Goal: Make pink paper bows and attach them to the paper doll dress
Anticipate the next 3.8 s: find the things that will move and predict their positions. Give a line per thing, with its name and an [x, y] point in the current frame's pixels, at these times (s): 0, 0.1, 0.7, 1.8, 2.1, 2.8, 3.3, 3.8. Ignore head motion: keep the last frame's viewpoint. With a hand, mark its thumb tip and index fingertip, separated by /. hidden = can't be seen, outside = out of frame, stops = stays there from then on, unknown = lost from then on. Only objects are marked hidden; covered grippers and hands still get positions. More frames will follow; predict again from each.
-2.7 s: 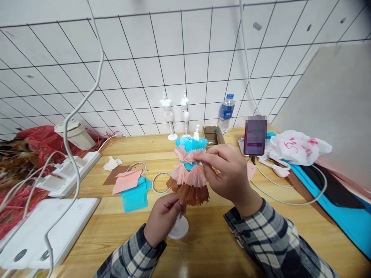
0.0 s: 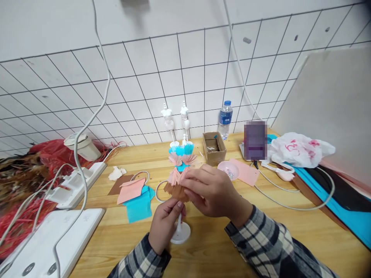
paper doll dress on white mannequin stand: [181, 175] [181, 174] [185, 154] [191, 169] [191, 168] [191, 169] [189, 170] [187, 169]
left hand: [184, 203]/[185, 216] [184, 201]/[185, 213] [184, 173]/[188, 175] [177, 190]/[178, 195] [191, 187]/[193, 189] [188, 180]/[187, 186] [180, 176]/[181, 177] [182, 176]/[184, 176]
right hand: [189, 192]/[182, 187] [188, 200]/[181, 197] [216, 191]/[212, 192] [201, 176]/[201, 177] [198, 178]/[200, 180] [196, 180]/[196, 183] [196, 179]/[203, 178] [195, 174]/[197, 176]

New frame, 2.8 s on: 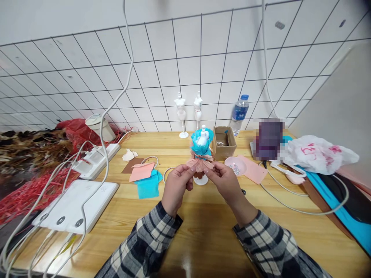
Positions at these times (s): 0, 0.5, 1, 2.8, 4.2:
paper doll dress on white mannequin stand: [201, 158] [198, 158] [197, 157] hidden [198, 145]
left hand: [196, 168]/[194, 173] [189, 163]/[189, 164] [192, 163]/[192, 164] unknown
right hand: [204, 168]/[203, 171] [204, 168]/[211, 168] [204, 163]/[205, 166] [220, 186]/[219, 187] [227, 185]/[226, 187]

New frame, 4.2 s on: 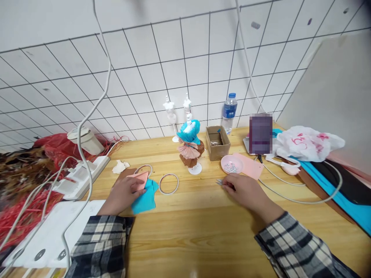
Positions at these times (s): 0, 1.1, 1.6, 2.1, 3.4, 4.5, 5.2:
long pink paper strip: [139, 180] [108, 173] [102, 176] [96, 178] [194, 205] [203, 201] [197, 220]
folded blue paper strip: [145, 199] [127, 175] [125, 180] [123, 184] [131, 187] stops
left hand: [145, 186]/[144, 181] [109, 177]/[107, 177] unknown
right hand: [226, 185]/[225, 187] [221, 188]/[217, 186] [220, 189]/[217, 186] [220, 189]/[217, 186] [211, 167]/[210, 162] [213, 183]/[208, 185] [214, 178]/[210, 176]

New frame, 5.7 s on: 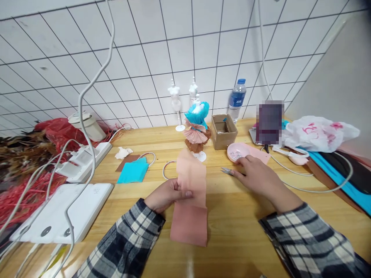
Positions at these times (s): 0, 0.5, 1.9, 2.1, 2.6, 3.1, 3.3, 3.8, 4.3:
small pointed metal tool: [228, 171] [228, 170] [213, 185] [215, 183] [214, 186] [213, 185] [214, 187] [212, 187] [214, 185]
left hand: [194, 196]/[197, 191] [196, 195]/[199, 191] [198, 192]/[201, 191] [197, 191]/[200, 189] [199, 192]/[203, 186] [198, 188]/[200, 189] [197, 188]/[201, 185] [197, 189]/[201, 186] [195, 185]/[201, 184]
right hand: [230, 168]/[235, 167] [231, 171]/[235, 173] [214, 176]/[221, 195] [215, 174]/[222, 193] [212, 176]/[220, 195] [212, 177]/[220, 195] [212, 177]/[222, 195] [211, 178]/[221, 196] [214, 176]/[221, 193]

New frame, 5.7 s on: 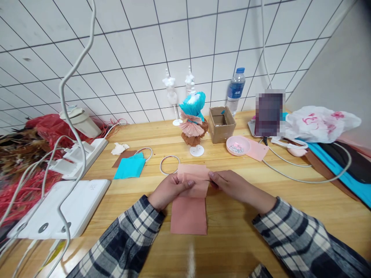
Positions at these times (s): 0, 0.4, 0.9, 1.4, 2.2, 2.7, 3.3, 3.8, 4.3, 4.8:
right hand: [209, 172]/[217, 189] [206, 174]/[215, 189] [206, 172]/[215, 187] [206, 173]/[214, 187] [206, 173]/[214, 188] [206, 173]/[215, 188] [204, 174]/[206, 187] stops

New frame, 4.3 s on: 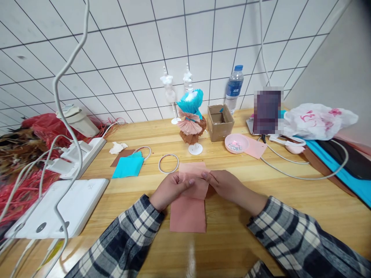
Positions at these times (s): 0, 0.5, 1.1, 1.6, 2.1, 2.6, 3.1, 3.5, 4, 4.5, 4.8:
left hand: [198, 181]/[204, 178] [198, 181]/[198, 186] [198, 181]/[190, 192] [200, 183]/[193, 192] [194, 174]/[197, 180] [200, 184]/[199, 179] [200, 184]/[200, 181] [201, 184]/[202, 181] [201, 187]/[202, 186] [201, 189]/[204, 184] [200, 190]/[201, 187]

